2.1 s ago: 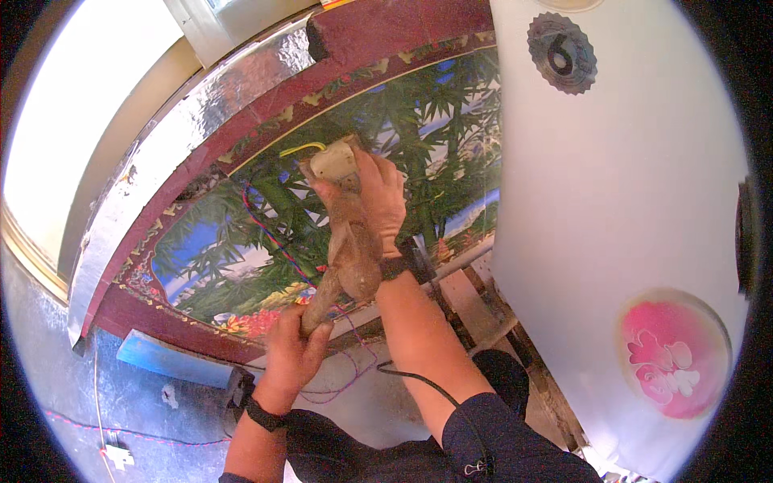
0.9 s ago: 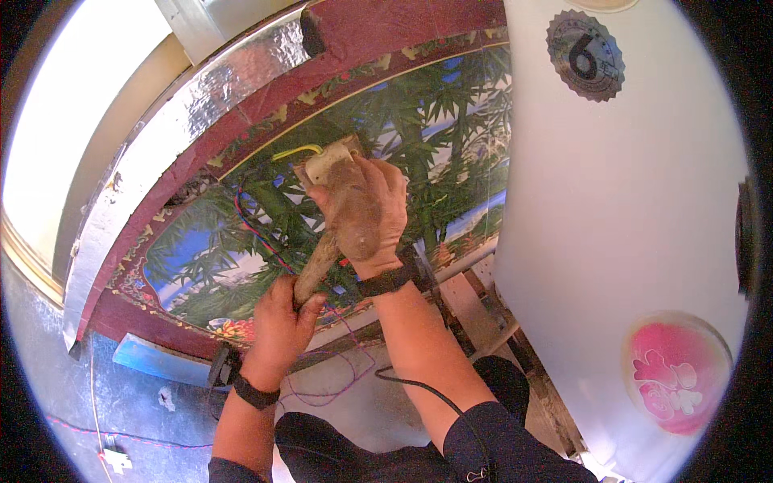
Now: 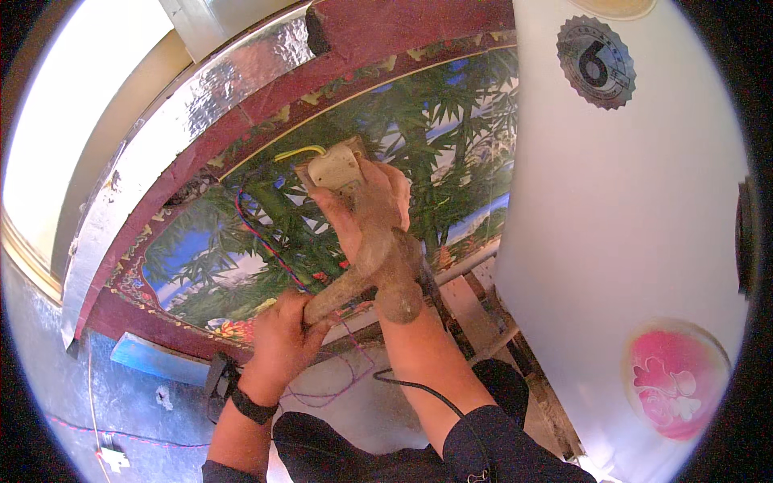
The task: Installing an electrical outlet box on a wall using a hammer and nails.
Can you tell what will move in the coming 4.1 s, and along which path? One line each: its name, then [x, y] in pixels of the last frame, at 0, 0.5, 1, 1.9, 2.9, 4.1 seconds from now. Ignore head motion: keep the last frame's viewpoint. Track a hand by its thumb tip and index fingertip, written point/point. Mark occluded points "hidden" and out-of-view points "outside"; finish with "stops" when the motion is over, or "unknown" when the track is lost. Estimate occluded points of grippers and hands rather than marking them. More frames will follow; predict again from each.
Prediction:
wooden-handled hammer: [366, 275] [344, 241] [351, 262] [341, 241] [315, 341] [320, 350]
left hand: [330, 314]/[306, 297] [328, 311]/[304, 294] [329, 312]/[308, 303] [326, 310]/[302, 295] [320, 391]/[303, 388] [323, 402]/[308, 399]
right hand: [326, 192]/[356, 165] [331, 189]/[358, 168] [320, 198]/[353, 163] [324, 197]/[352, 169] [324, 197]/[369, 161] outside

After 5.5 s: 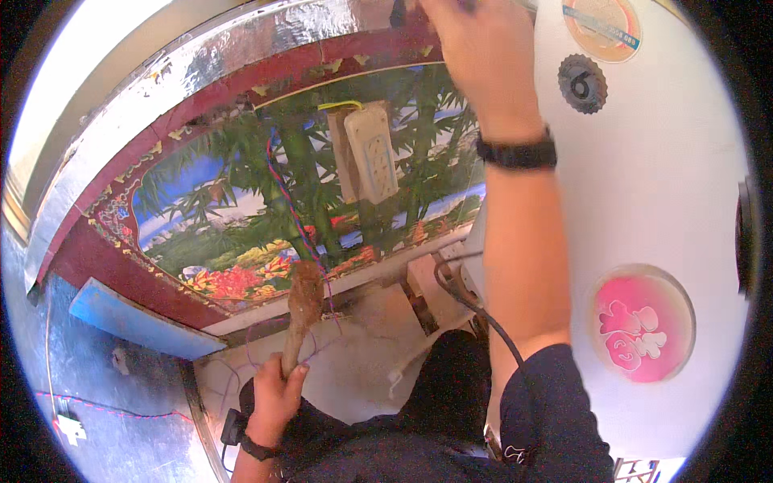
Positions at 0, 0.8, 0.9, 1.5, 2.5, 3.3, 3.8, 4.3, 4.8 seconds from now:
wooden-handled hammer: [301, 314] [307, 321] [309, 321] [315, 322] [410, 238] [424, 190] [422, 181] stops
left hand: [306, 369]/[290, 368] [310, 373]/[294, 372] [311, 373]/[294, 372] [315, 372]/[300, 367] [344, 262]/[339, 244] [351, 207]/[342, 197] [345, 199]/[347, 183] [354, 196]/[349, 183] [348, 198]/[343, 183]
right hand: [438, 0]/outside [382, 197]/[400, 179] [382, 198]/[400, 180] [376, 196]/[393, 182] [389, 194]/[392, 180] [374, 200]/[381, 195] [398, 227]/[395, 214] [381, 213]/[386, 209] [376, 206]/[382, 204]

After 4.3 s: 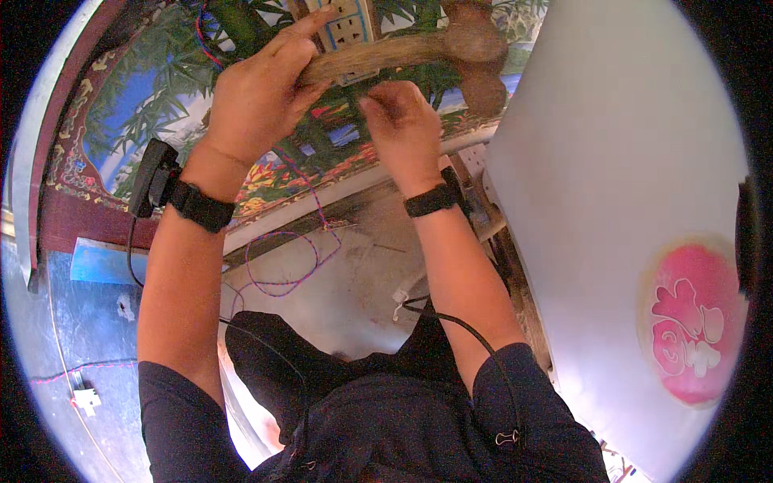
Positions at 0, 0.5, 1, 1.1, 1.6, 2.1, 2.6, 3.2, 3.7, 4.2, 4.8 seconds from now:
wooden-handled hammer: [423, 48] [421, 47] [421, 47] [420, 46] [422, 50] [425, 50] [425, 50] [425, 52] [425, 52] [423, 57] [334, 157]
small metal nail: [361, 99] [353, 88] [350, 88] [348, 87] [341, 92] [348, 90] [348, 88] [343, 90] [347, 87] hidden hidden
left hand: [322, 77]/[312, 60] [316, 81]/[305, 62] [318, 79]/[301, 62] [318, 79]/[301, 62] [319, 81]/[303, 65] [319, 83]/[302, 65] [315, 82]/[306, 61] [314, 82]/[307, 61] [314, 82]/[305, 59] [306, 89]/[303, 64] [261, 193]/[253, 178]
right hand: [368, 101]/[376, 96] [362, 93]/[370, 90] [360, 94]/[369, 89] [357, 96]/[366, 90] [342, 95]/[348, 92] [357, 88]/[353, 90] [361, 82]/[360, 85] [361, 87]/[360, 83] [357, 84]/[354, 80] [360, 77]/[353, 73] [396, 63]/[349, 66]

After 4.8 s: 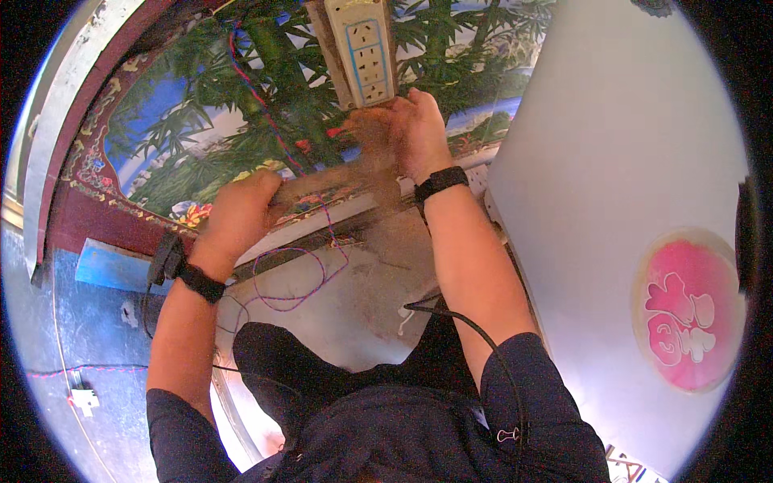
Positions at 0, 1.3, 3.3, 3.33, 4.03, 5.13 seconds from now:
wooden-handled hammer: [350, 175] [353, 181] [360, 197] [361, 197] [357, 182] [355, 201]
left hand: [280, 206]/[274, 192] [287, 208]/[278, 194] [299, 222]/[285, 206] [299, 219]/[285, 203] [300, 212]/[282, 200] [304, 237]/[285, 225]
right hand: [409, 89]/[366, 90] [384, 97]/[383, 103] stops

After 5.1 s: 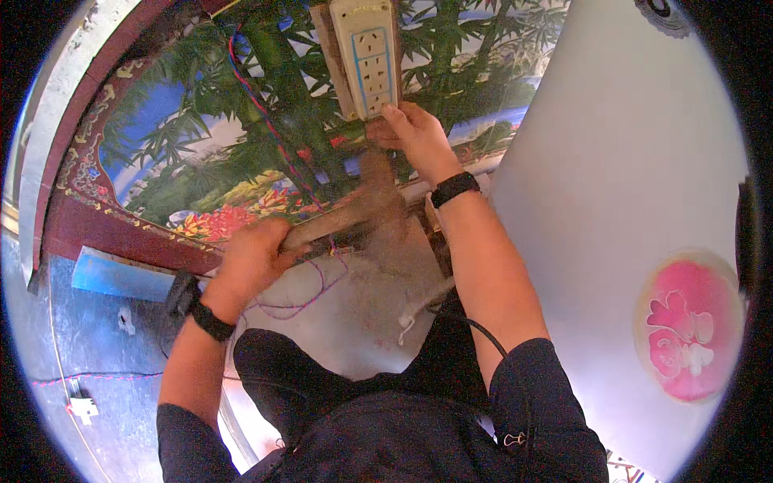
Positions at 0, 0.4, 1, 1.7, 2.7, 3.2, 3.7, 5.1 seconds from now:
wooden-handled hammer: [354, 213] [323, 275] [308, 296] [299, 304] stops
small metal nail: hidden hidden hidden hidden hidden hidden [372, 15] [348, 18]
left hand: [302, 250]/[282, 238] [303, 316]/[283, 311] [293, 340]/[274, 339] [287, 346]/[270, 344] stops
right hand: [386, 106]/[379, 113] [361, 114]/[402, 84] [359, 105]/[398, 73] [383, 67]/[417, 32] outside unknown

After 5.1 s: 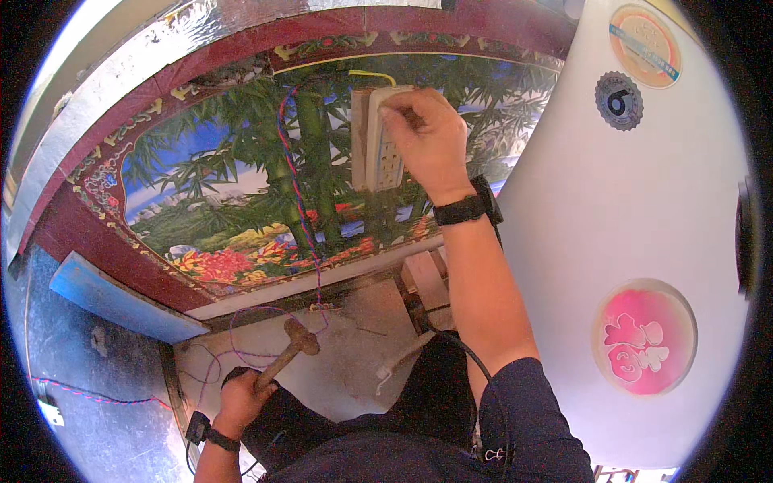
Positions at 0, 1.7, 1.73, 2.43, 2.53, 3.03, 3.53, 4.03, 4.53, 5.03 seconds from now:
wooden-handled hammer: [290, 351] [292, 352] [292, 352] [294, 349] [297, 345] [354, 230] [391, 165] [382, 163] [393, 187] [390, 194]
left hand: [275, 390]/[258, 387] [276, 389]/[259, 386] [276, 389]/[259, 386] [277, 388]/[259, 384] [281, 384]/[263, 379] [331, 297]/[314, 290] [362, 232]/[346, 232] [356, 230]/[337, 233] [360, 250]/[338, 246] [354, 251]/[331, 240]
right hand: [389, 115]/[395, 107] [390, 119]/[397, 112] [390, 119]/[397, 112] [393, 118]/[397, 111] [392, 117]/[399, 110] [393, 116]/[413, 103] [394, 122]/[411, 104] [395, 127]/[415, 101] [403, 121]/[413, 104] [408, 123]/[416, 105]

